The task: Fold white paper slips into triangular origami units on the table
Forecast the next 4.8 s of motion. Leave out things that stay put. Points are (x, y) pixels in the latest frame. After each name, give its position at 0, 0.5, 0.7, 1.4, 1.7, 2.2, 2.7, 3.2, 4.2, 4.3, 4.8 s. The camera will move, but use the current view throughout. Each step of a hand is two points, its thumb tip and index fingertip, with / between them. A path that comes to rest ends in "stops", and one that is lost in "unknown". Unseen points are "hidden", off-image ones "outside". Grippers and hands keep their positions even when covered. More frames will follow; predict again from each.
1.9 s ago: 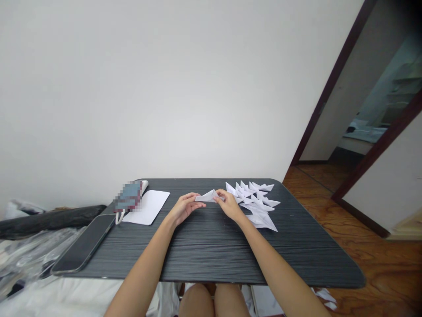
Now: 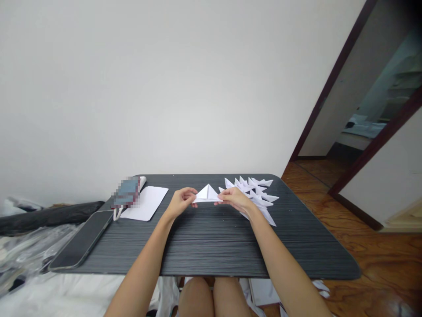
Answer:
white folded origami paper: (208, 195) (208, 187) (207, 186) (209, 199) (208, 208) (207, 203) (206, 200) (209, 191) stops
left hand: (198, 197)/(199, 194) (196, 193)/(198, 192) (197, 190)/(198, 192) (198, 199)/(200, 199) (199, 205)/(200, 201) (198, 196)/(198, 200) (205, 199)/(210, 198) (207, 199)/(213, 193) (201, 195)/(204, 190) (204, 196)/(205, 190) (201, 193)/(204, 189)
right hand: (218, 197)/(217, 199) (222, 188)/(218, 188) (219, 189)/(217, 189) (220, 196)/(219, 196) (217, 203)/(213, 198) (215, 196)/(215, 201) (212, 192)/(212, 187) (207, 195)/(203, 190) (210, 194)/(207, 186) (210, 194)/(206, 187) (214, 193)/(206, 188)

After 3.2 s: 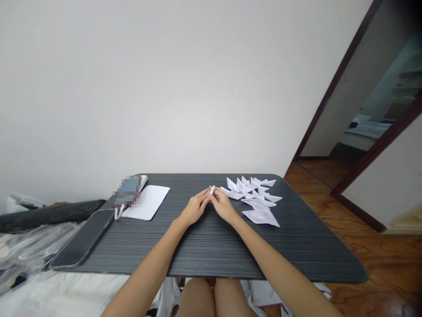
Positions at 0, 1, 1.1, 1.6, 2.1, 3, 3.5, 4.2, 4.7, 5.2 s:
left hand: (210, 199)/(216, 193) (204, 194)/(207, 189) (206, 195)/(208, 190) (204, 193)/(207, 188) (212, 199)/(205, 188) (211, 198)/(213, 195) (208, 195)/(209, 193) (208, 195)/(211, 190) (208, 195)/(209, 193) (206, 195)/(207, 193)
right hand: (209, 194)/(206, 189) (213, 194)/(209, 186) (213, 194)/(209, 187) (217, 192)/(208, 187) (213, 193)/(210, 184) (216, 190)/(213, 192) (216, 193)/(211, 183) (216, 195)/(211, 187) (217, 193)/(215, 193) (218, 195)/(221, 194)

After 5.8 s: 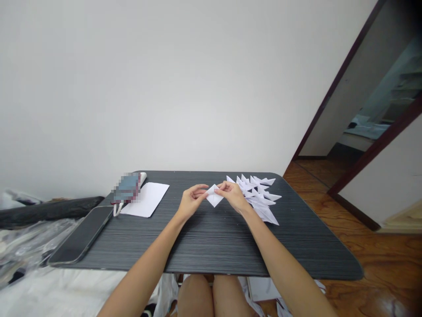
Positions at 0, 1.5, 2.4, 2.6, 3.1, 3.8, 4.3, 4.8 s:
left hand: (209, 194)/(209, 188) (209, 194)/(210, 193) (211, 195)/(214, 189) (211, 195)/(215, 190) (206, 193)/(210, 190) (202, 195)/(209, 189) stops
right hand: (216, 191)/(222, 192) (214, 193)/(217, 195) (214, 194)/(220, 195) (214, 194)/(220, 193) (217, 193)/(215, 187) (219, 196)/(213, 188) (220, 187)/(219, 186) (218, 193)/(222, 193)

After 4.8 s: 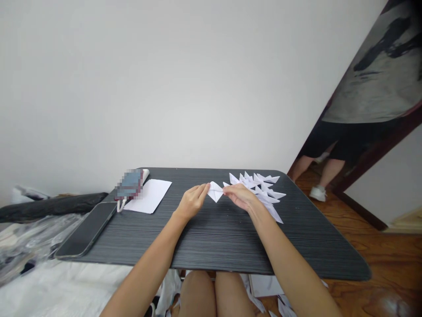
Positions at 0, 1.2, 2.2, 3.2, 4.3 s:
left hand: (205, 194)/(212, 185) (205, 195)/(212, 186) (213, 195)/(213, 202) (212, 190)/(215, 193) (211, 196)/(216, 188)
right hand: (222, 190)/(225, 190) (222, 189)/(225, 193) (217, 193)/(220, 199) (221, 191)/(213, 190) (213, 188)/(209, 187)

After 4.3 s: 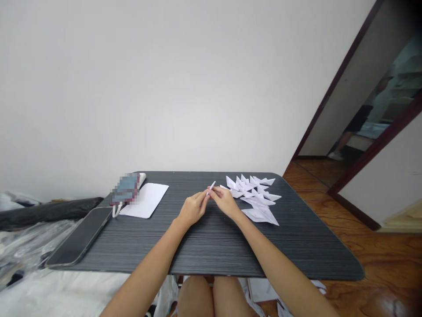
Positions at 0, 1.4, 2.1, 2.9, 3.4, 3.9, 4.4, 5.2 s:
white folded origami paper: (210, 189) (205, 192) (208, 191) (212, 198) (211, 195) (207, 197) (206, 200) (204, 201)
left hand: (208, 199)/(212, 192) (202, 191)/(206, 186) (208, 195)/(207, 184) (213, 197)/(214, 211) (213, 198)/(213, 204) (209, 195)/(210, 197) (206, 195)/(207, 202) (202, 196)/(207, 200)

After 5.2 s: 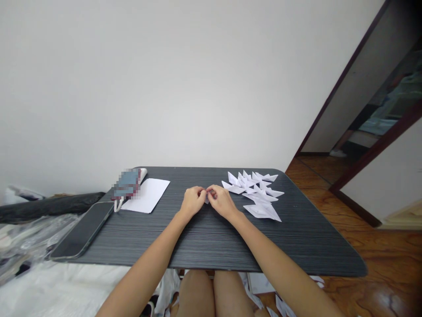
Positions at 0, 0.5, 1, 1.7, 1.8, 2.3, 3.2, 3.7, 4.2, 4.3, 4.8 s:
white folded origami paper: (206, 196) (209, 195) (209, 190) (209, 191) (209, 190) (210, 185) (211, 187) (210, 191) stops
left hand: (204, 191)/(208, 195) (209, 195)/(212, 193) (206, 188)/(209, 185) (209, 194)/(211, 189) (209, 194)/(211, 190) (206, 188)/(207, 188) (205, 184)/(208, 187) (209, 192)/(213, 192) (210, 196)/(209, 202) stops
right hand: (210, 194)/(206, 193) (215, 189)/(210, 191) (216, 192)/(211, 190) (215, 194)/(211, 192) (214, 194)/(212, 193) (216, 187)/(218, 189) (216, 186)/(221, 185) (215, 187)/(210, 188) (210, 196)/(210, 202) (211, 194)/(210, 202) (215, 191)/(216, 203)

